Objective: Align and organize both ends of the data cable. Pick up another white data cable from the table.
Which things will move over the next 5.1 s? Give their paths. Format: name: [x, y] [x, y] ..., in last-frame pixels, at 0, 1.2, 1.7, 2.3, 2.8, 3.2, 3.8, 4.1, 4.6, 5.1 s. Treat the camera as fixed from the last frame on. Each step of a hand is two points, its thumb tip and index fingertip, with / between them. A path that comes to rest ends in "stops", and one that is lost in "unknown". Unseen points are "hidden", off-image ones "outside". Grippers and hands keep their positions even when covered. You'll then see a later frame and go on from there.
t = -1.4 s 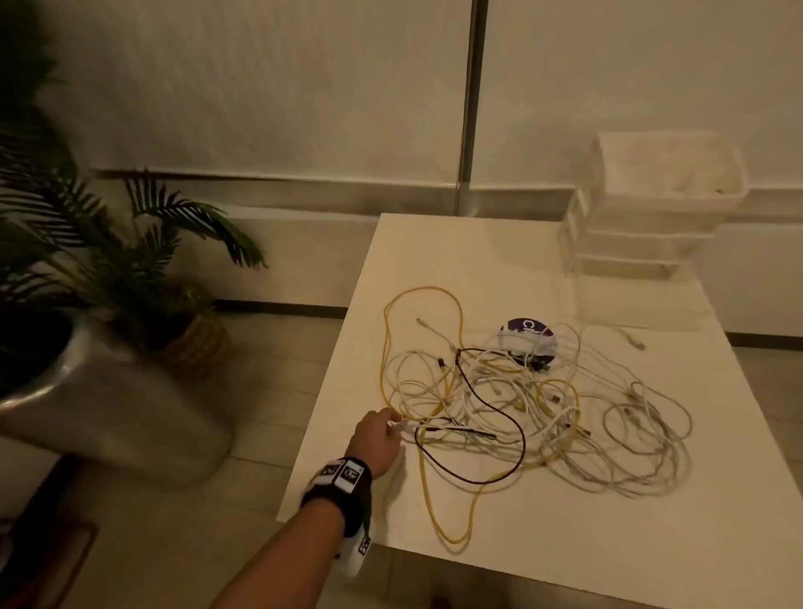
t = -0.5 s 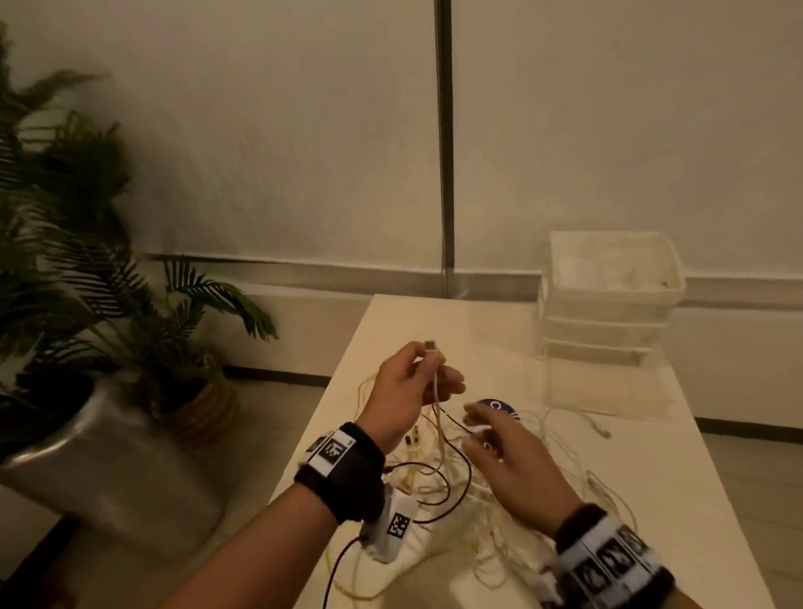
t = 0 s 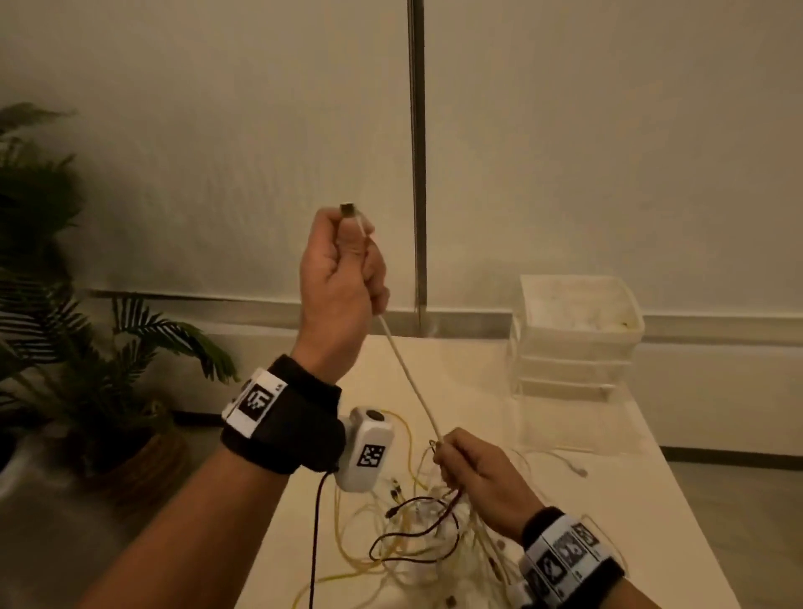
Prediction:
white data cable: [412, 383] [430, 343] [452, 393] [444, 345] [419, 404] hidden hidden hidden outside [474, 582]
white data cable: hidden hidden hidden hidden hidden [607, 570] [607, 570] [607, 570] [592, 559] [567, 571]
left hand: [353, 219]/[371, 235] [364, 255]/[372, 254] [456, 392]/[441, 404] [382, 294]/[367, 243] [385, 346]/[392, 357] unknown
right hand: [443, 445]/[442, 466] [461, 436]/[458, 462] [462, 401]/[460, 427] [468, 392]/[463, 415] [447, 438]/[430, 457] unknown

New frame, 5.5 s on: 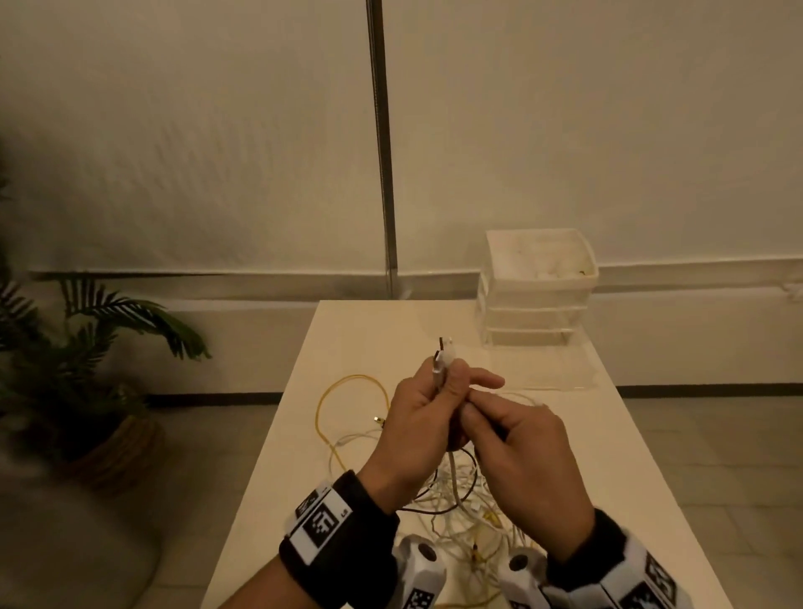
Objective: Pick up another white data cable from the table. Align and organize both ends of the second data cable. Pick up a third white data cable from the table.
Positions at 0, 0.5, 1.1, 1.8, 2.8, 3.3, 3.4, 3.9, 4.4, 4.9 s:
white data cable: [453, 483] [318, 437] [409, 530] [397, 530] hidden hidden hidden hidden [200, 497] [204, 500]
white data cable: [454, 433] [502, 480] [475, 374] [439, 303] hidden hidden hidden hidden [245, 510] [248, 511]
white data cable: hidden hidden hidden hidden hidden hidden [346, 439] [346, 439] [348, 439] [356, 370]
left hand: [458, 358]/[491, 385] [358, 296]/[364, 339] [453, 321]/[447, 355] [419, 305]/[388, 245] unknown
right hand: [460, 404]/[440, 421] [506, 448]/[507, 475] [489, 389]/[471, 411] [492, 383]/[482, 398] unknown

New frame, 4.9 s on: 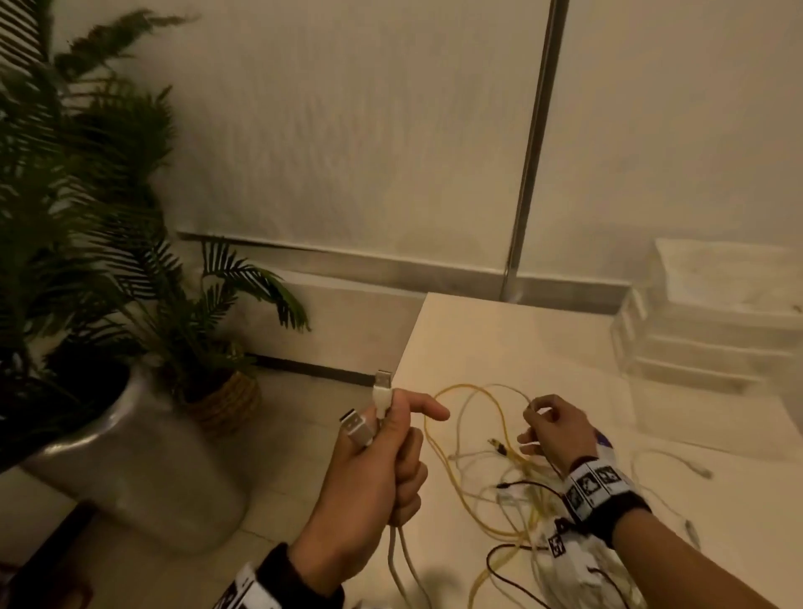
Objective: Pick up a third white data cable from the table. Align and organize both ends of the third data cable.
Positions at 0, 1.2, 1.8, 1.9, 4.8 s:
white data cable: [391, 559] outside [725, 529] [716, 517] hidden
white data cable: [409, 559] outside [734, 503] [733, 491] hidden
white data cable: [489, 387] [752, 531] [747, 502] [747, 498] hidden
left hand: [408, 400]/[448, 419] [731, 376]/[751, 468] outside/[773, 540] [742, 508]/[732, 536] unknown
right hand: [530, 414]/[529, 412] [784, 608]/outside [747, 487]/[722, 505] [752, 497]/[743, 524] unknown

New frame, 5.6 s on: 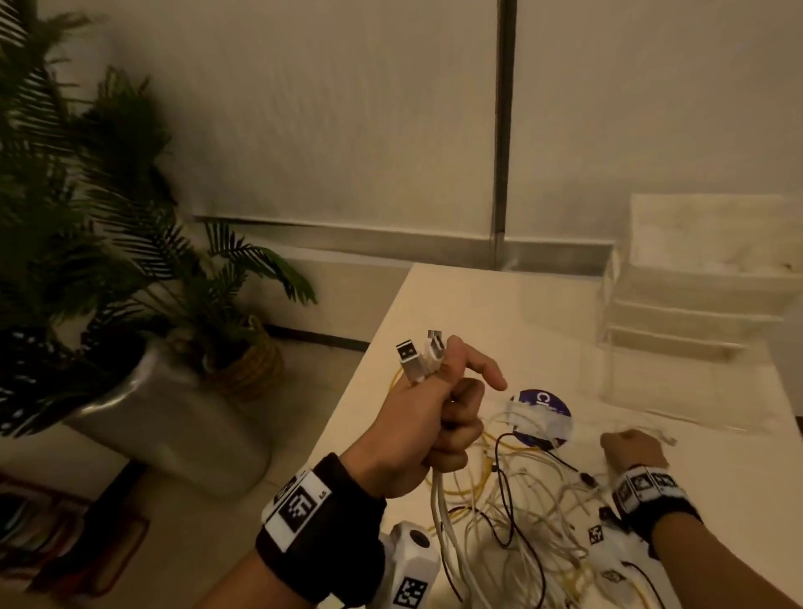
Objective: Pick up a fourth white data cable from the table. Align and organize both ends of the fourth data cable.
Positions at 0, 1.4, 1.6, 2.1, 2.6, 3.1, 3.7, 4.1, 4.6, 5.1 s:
white data cable: [438, 515] [412, 545] [412, 523] [349, 589] [397, 587] [392, 579] [380, 527] [378, 574] [376, 555] [396, 575]
white data cable: [447, 521] [419, 557] [431, 539] [359, 593] [432, 587] [412, 572] [410, 495] [405, 571] [395, 541] [411, 557]
white data cable: [458, 546] [423, 586] [449, 587] [376, 574] [438, 456] [430, 556] [380, 403] [428, 550] [415, 510] [435, 534]
white data cable: [634, 429] [461, 432] [455, 441] [520, 442] [553, 345] [435, 267] [495, 343] [582, 461] [523, 341] [546, 356]
left hand: [462, 338]/[501, 385] [481, 376]/[565, 405] [466, 352]/[501, 423] [464, 367]/[492, 395] [474, 292]/[502, 291] [506, 376]/[580, 338] [394, 271]/[424, 256] [489, 368]/[530, 367] [409, 280]/[442, 209] [467, 296]/[516, 285]
right hand: [607, 445]/[610, 457] [481, 451]/[444, 442] [476, 455]/[454, 426] [555, 428]/[564, 465] [560, 386]/[554, 405] [546, 397]/[540, 431] [587, 413]/[561, 429] [556, 366]/[544, 394] [580, 388]/[558, 410] [555, 374]/[531, 397]

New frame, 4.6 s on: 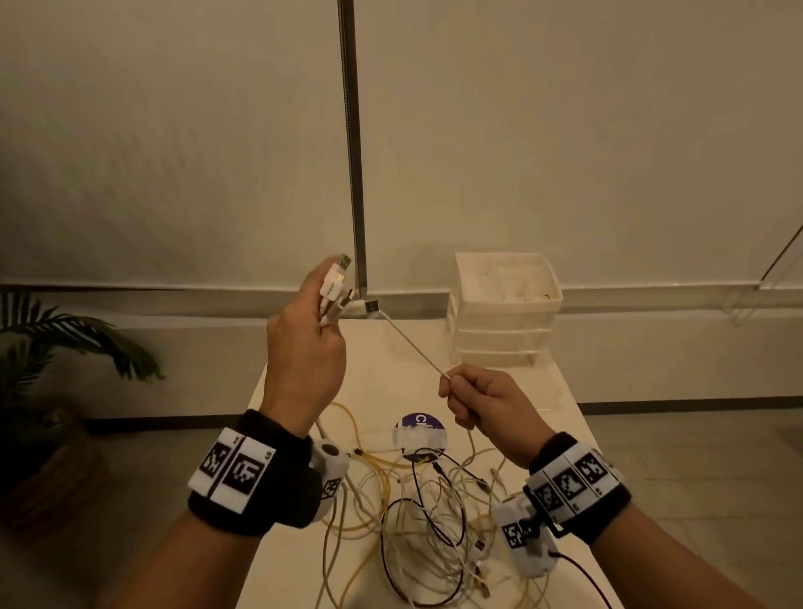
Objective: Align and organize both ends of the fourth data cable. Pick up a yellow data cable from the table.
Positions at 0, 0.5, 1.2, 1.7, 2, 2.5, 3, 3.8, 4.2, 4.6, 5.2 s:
white data cable: [326, 546] [349, 551] [346, 551] [329, 560] [348, 544] [324, 553] [330, 538] hidden hidden [251, 594] outside
white data cable: [341, 527] [359, 532] [357, 532] [347, 547] [359, 526] [345, 546] [341, 532] hidden hidden outside outside
white data cable: [354, 496] [375, 506] [373, 506] [368, 527] [375, 501] [365, 521] [359, 501] hidden hidden [244, 580] outside
white data cable: [414, 345] [431, 350] [433, 350] [444, 401] [435, 349] [452, 425] [423, 354] hidden hidden [284, 586] outside
left hand: [325, 311]/[348, 256] [372, 318]/[406, 305] [374, 318]/[409, 302] [395, 354]/[437, 331] [382, 319]/[410, 310] [385, 347]/[433, 288] [345, 303]/[374, 299] unknown
right hand: [452, 378]/[441, 397] [437, 366]/[424, 387] [434, 362]/[427, 386] [444, 352]/[442, 382] [441, 355]/[432, 377] [447, 364]/[442, 389] [451, 387]/[444, 412] unknown

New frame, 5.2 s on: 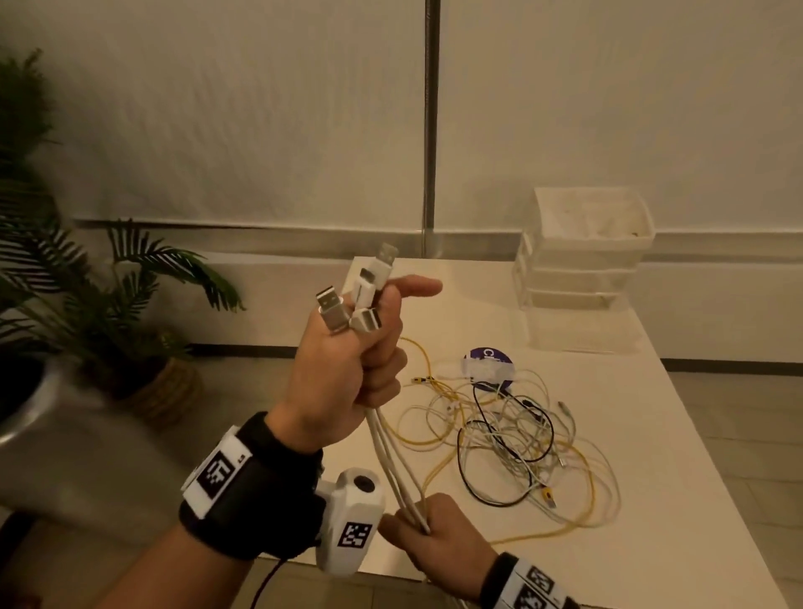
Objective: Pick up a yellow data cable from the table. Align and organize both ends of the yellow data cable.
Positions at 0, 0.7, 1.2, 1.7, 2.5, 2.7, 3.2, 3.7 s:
white data cable: [389, 471] [469, 454] [499, 451] [492, 423] [507, 373] [502, 374] [375, 297] [449, 468]
white data cable: [397, 471] [476, 457] [508, 454] [503, 426] [513, 376] [508, 380] [384, 303] [470, 466]
white data cable: [393, 461] [463, 437] [495, 435] [518, 450] [525, 373] [521, 369] [417, 366] [455, 455]
white data cable: [406, 467] [487, 439] [521, 449] [508, 414] [535, 384] [534, 385] [410, 316] [461, 451]
yellow data cable: [437, 467] [437, 467] [437, 467] [578, 396] [530, 331] [533, 348] [462, 321] [560, 405]
left hand: [394, 292]/[435, 290] [479, 319]/[497, 309] [500, 332]/[530, 319] [504, 304]/[535, 265] [523, 254]/[554, 257] [525, 257]/[556, 270] [356, 153]/[378, 180] [515, 310]/[534, 324]
right hand: [374, 525]/[420, 549] [578, 538]/[549, 518] [576, 548]/[557, 517] [584, 362]/[571, 358] [526, 275]/[518, 284] [520, 287]/[508, 284] [545, 367]/[554, 401] [558, 321]/[542, 341]

